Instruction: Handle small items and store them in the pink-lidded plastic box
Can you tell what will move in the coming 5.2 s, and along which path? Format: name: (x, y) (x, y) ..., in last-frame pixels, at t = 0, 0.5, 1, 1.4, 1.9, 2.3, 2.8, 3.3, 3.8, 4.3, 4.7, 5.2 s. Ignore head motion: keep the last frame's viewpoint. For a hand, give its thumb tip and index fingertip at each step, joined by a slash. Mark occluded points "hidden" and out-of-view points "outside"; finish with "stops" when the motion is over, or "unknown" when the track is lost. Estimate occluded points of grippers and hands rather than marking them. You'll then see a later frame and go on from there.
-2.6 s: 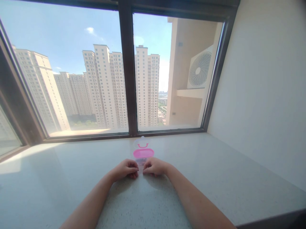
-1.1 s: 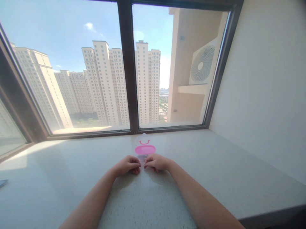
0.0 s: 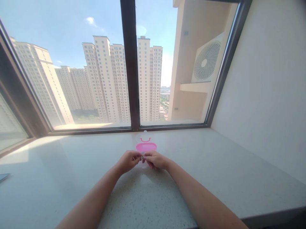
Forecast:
small metal piece: (142, 156) (143, 157) (145, 157) (145, 157) (144, 156) (145, 150) (141, 150) (143, 152) (143, 153) hidden hidden hidden
left hand: (141, 158)/(143, 162) (141, 159)/(144, 162) (143, 159)/(146, 161) (144, 158)/(146, 160) (143, 157)/(146, 157) (142, 155)/(146, 149) (140, 155)/(143, 151) (141, 155)/(145, 153) (141, 156)/(145, 154) (141, 156)/(144, 154) (140, 154)/(143, 154) (127, 147)/(127, 148)
right hand: (144, 158)/(143, 163) (146, 158)/(145, 163) (146, 159)/(144, 163) (146, 158)/(145, 161) (145, 157)/(146, 159) (148, 150)/(149, 151) (156, 146)/(156, 148) (157, 146)/(157, 148) (157, 146)/(156, 148) (158, 146)/(157, 147) (159, 145)/(157, 147) (157, 143)/(156, 145)

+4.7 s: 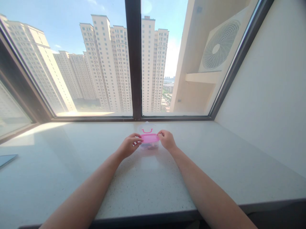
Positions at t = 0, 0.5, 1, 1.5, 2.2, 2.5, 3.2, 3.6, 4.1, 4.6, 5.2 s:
small metal piece: hidden (130, 146) (130, 146) (130, 146) (131, 146) (130, 146) (141, 143) (142, 144) (142, 147) (142, 151) (143, 155)
left hand: (141, 143)/(144, 142) (129, 135)/(129, 136) (131, 145)/(130, 145) (128, 142)/(129, 143) (129, 145)/(130, 146) (129, 144)/(129, 146) (142, 141)/(141, 142) (143, 144)/(142, 144) (144, 147)/(143, 147) (143, 151)/(141, 151) (140, 156)/(142, 156)
right hand: (160, 135)/(158, 137) (159, 133)/(158, 135) (145, 146)/(146, 149) (143, 149)/(144, 151) (143, 150)/(143, 152) (143, 150)/(142, 152) (142, 145)/(143, 147) (144, 146)/(144, 148) (145, 150)/(141, 153) (146, 160)/(146, 162) (146, 157)/(146, 158)

